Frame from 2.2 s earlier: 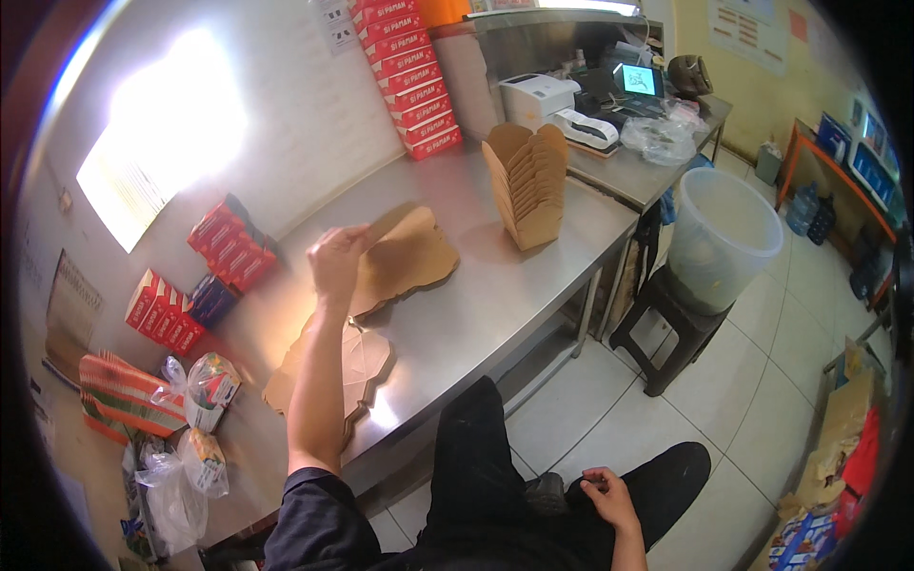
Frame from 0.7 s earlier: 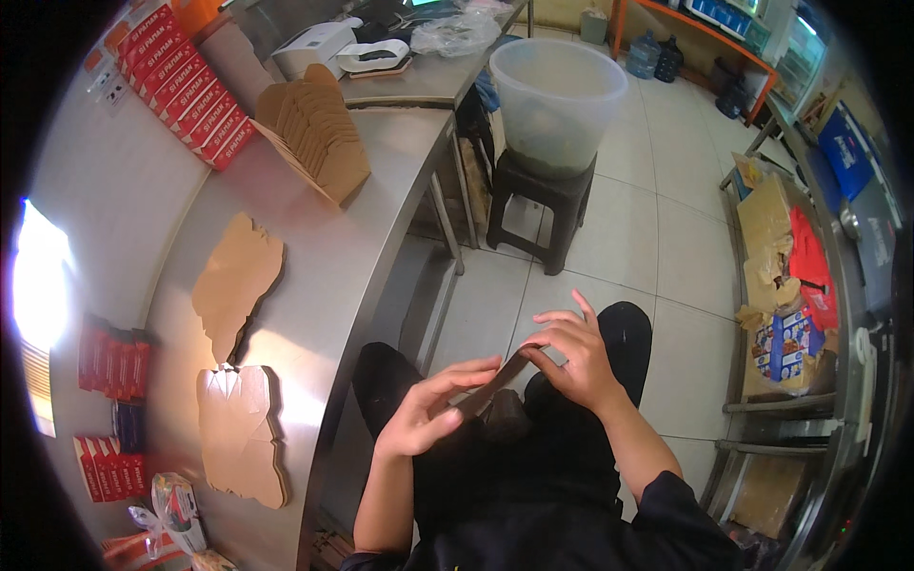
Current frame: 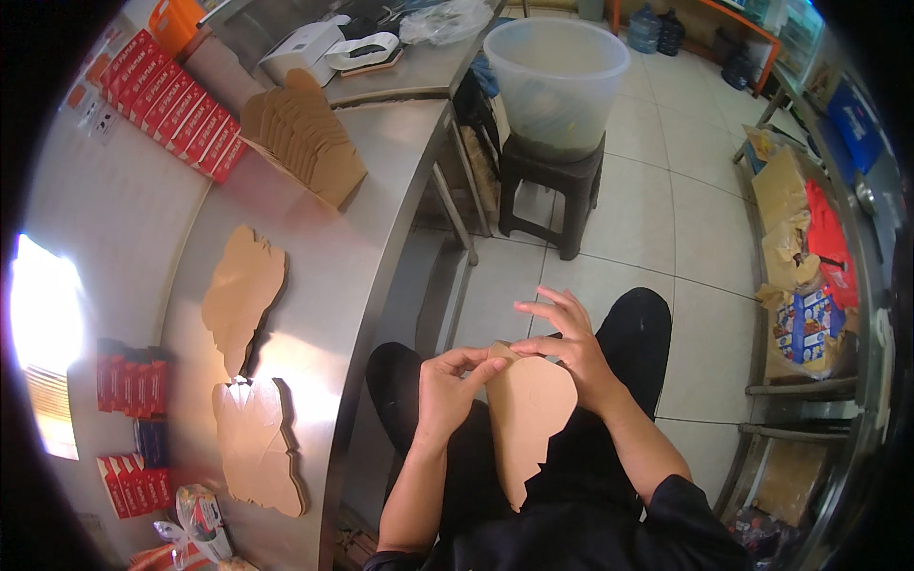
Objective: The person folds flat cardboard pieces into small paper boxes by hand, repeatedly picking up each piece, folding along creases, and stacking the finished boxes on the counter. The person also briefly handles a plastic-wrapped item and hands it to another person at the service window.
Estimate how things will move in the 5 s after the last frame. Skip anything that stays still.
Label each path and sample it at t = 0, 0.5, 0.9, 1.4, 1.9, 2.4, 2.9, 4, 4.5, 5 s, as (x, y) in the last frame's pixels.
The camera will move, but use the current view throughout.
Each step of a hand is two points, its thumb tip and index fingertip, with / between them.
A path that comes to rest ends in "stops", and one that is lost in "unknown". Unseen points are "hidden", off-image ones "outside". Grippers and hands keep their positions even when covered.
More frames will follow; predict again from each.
brown die-cut cardboard box blank: (528, 414) (507, 356) (501, 359) (515, 375) (488, 347) (520, 389) (508, 371) (512, 357) (510, 374) (505, 378)
left hand: (499, 360)/(495, 353) (455, 337)/(452, 333) (448, 342)/(444, 338) (508, 382)/(505, 360) (444, 351)/(426, 341) (503, 376)/(497, 366) (500, 373)/(482, 345) (503, 393)/(494, 392) (504, 364)/(512, 356) (496, 363)/(513, 358)
right hand: (524, 361)/(518, 346) (534, 389)/(541, 379) (534, 383)/(542, 378) (520, 380)/(525, 363) (530, 382)/(537, 373) (521, 369)/(526, 353) (531, 382)/(534, 370) (550, 348)/(546, 330) (533, 348)/(544, 345) (519, 356)/(534, 341)

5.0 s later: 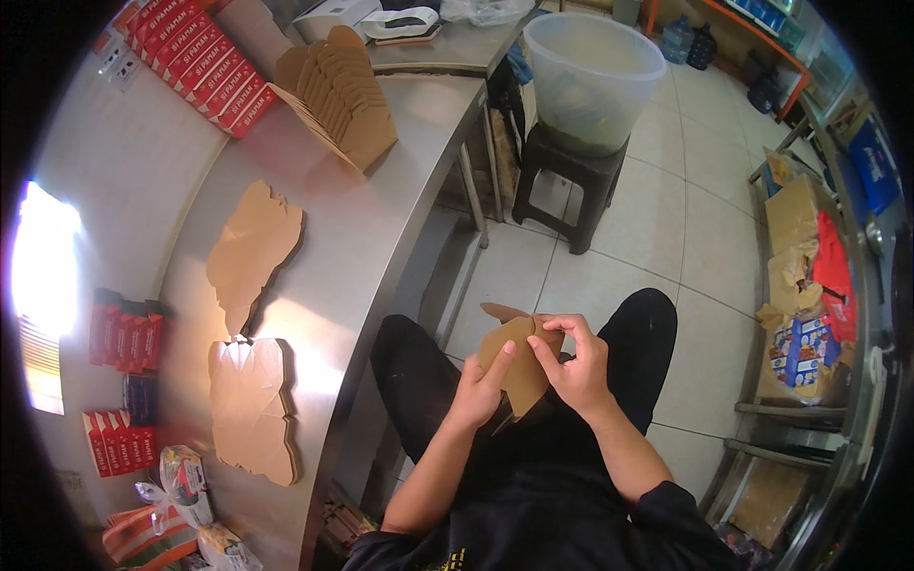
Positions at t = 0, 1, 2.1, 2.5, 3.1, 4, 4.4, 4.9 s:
brown die-cut cardboard box blank: (516, 360) (513, 351) (512, 343) (492, 349) (503, 375) (504, 343) (499, 344) (508, 344)
left hand: (508, 344)/(524, 341) (485, 328)/(509, 323) (503, 351)/(520, 338) (515, 386)/(523, 369) (493, 398)/(517, 373) (476, 344)/(500, 333) stops
right hand: (533, 339)/(549, 326) (535, 350)/(546, 324) (542, 353)/(549, 326) (526, 384)/(529, 338) (528, 373)/(528, 370) (527, 362)/(545, 359) (538, 356)/(541, 339) (526, 361)/(549, 335)

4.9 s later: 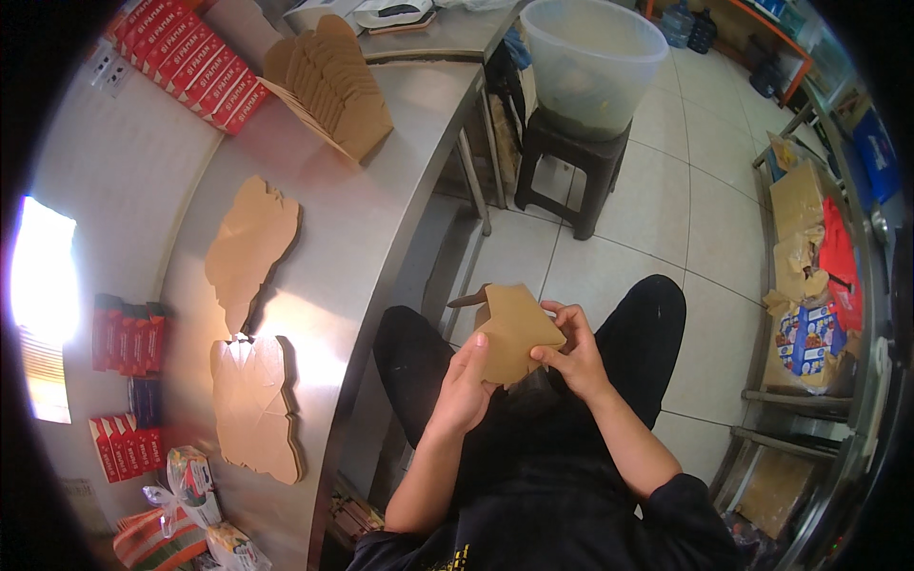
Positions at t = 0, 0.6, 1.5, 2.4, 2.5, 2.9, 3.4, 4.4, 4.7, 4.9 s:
brown die-cut cardboard box blank: (513, 334) (507, 340) (512, 354) (513, 374) stops
left hand: (476, 334)/(505, 321) (475, 348)/(508, 329) (497, 348)/(509, 339) (507, 366)/(515, 358) (512, 374)/(515, 365) (518, 379)/(517, 366) (514, 381)/(516, 365) (508, 372)/(514, 360) stops
right hand: (531, 352)/(554, 324) (531, 355)/(550, 333) (534, 335)/(542, 316) (538, 346)/(545, 343) (534, 351)/(545, 347) (524, 365)/(535, 354) (527, 358)/(533, 349) (523, 359)/(526, 347) (522, 359)/(529, 345) (528, 352)/(534, 346)

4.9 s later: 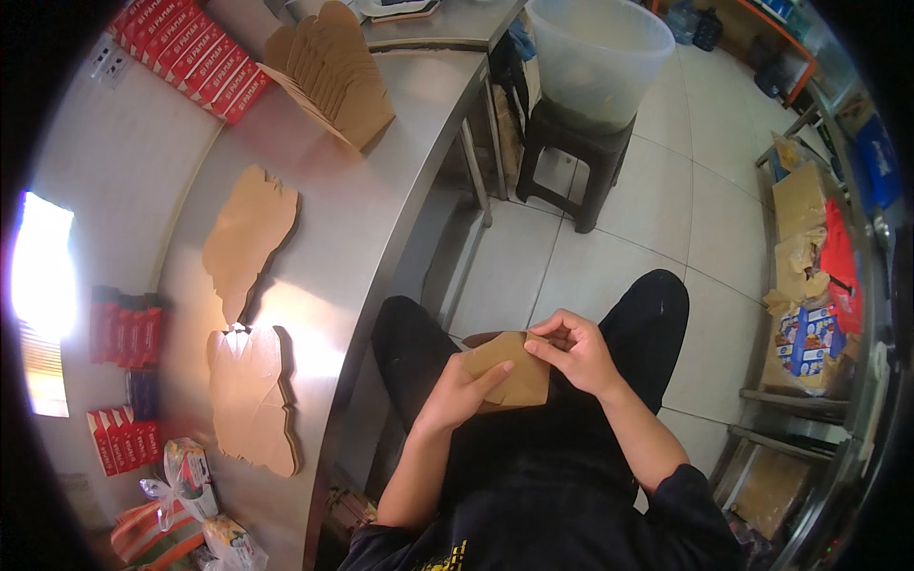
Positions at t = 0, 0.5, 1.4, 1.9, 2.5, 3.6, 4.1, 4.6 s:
brown die-cut cardboard box blank: (510, 370) (510, 369) (521, 387) (517, 390) (533, 325) (536, 289) (645, 262) (615, 301)
stack of nested brown paper boxes: (331, 77) (331, 77) (331, 77) (331, 77) (331, 77) (336, 85) (534, 299) (536, 383)
left hand: (511, 366)/(514, 353) (512, 364)/(516, 352) (518, 380)/(526, 359) (529, 385)/(529, 361) (522, 352)/(510, 345) (363, 125)/(309, 117) (491, 350)/(476, 283) (499, 416)/(496, 356)
right hand: (529, 345)/(535, 339) (532, 343)/(532, 338) (535, 366)/(540, 354) (537, 404)/(541, 364) (540, 341)/(551, 314) (551, 306)/(560, 292) (648, 297)/(642, 267) (628, 346)/(638, 278)

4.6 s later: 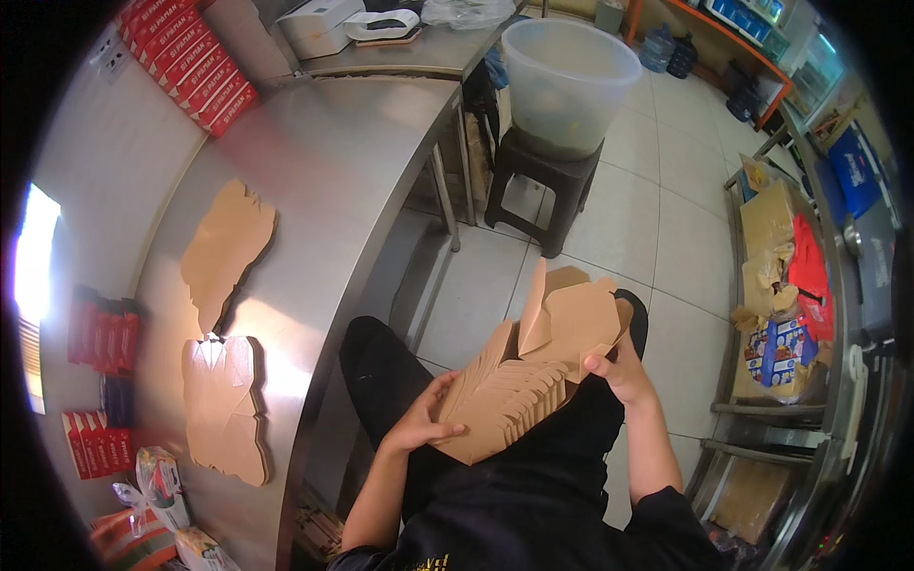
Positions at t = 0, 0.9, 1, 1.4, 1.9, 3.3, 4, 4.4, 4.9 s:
brown die-cut cardboard box blank: (574, 317) (572, 345) (570, 345) (599, 365) (614, 412) hidden hidden hidden hidden
stack of nested brown paper boxes: (500, 397) (510, 401) (508, 400) (520, 405) (536, 426) (517, 412) (497, 393) (498, 390) (507, 391)
left hand: (465, 430)/(461, 373) (469, 434)/(474, 379) (469, 430)/(472, 379) (472, 435)/(487, 381) (481, 426)/(509, 391) (472, 408)/(497, 389) (498, 408)/(495, 339) (504, 403)/(502, 337) (513, 404)/(515, 339)
right hand: (587, 358)/(598, 296) (563, 394)/(595, 330) (563, 392)/(591, 331) (622, 354)/(613, 346) (584, 431)/(580, 427) (543, 422)/(529, 393) (505, 388)/(487, 361) (520, 383)/(524, 372) (533, 391)/(523, 375)

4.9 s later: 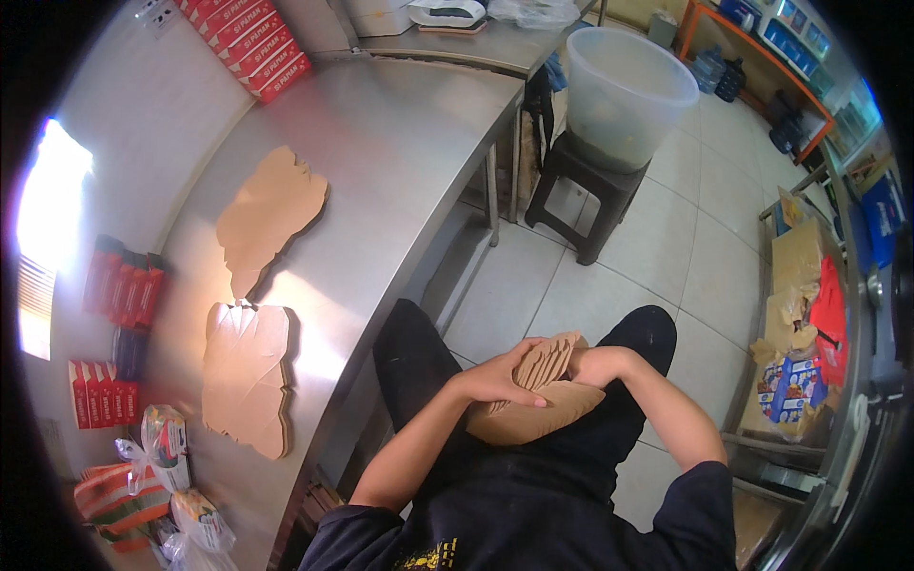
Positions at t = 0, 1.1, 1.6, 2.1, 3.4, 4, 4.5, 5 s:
stack of nested brown paper boxes: (536, 391) (375, 110) stops
brown die-cut cardboard box blank: (269, 214) (269, 214) (268, 205) (202, 187) (521, 355) (582, 409) (568, 352) (529, 325)
left hand: (543, 405)/(550, 341) (410, 128)/(317, 110) (288, 235)/(272, 225) (185, 232)/(175, 226) (476, 345)/(432, 310) (556, 368)/(556, 348) (524, 329)/(518, 335) (488, 322)/(477, 315)
right hand: (558, 394)/(550, 377) (558, 351)/(565, 336) (637, 415)/(600, 381) (777, 566)/(719, 570) (585, 357)/(580, 350) (564, 356)/(581, 335) (590, 321)/(590, 304) (559, 350)/(563, 343)

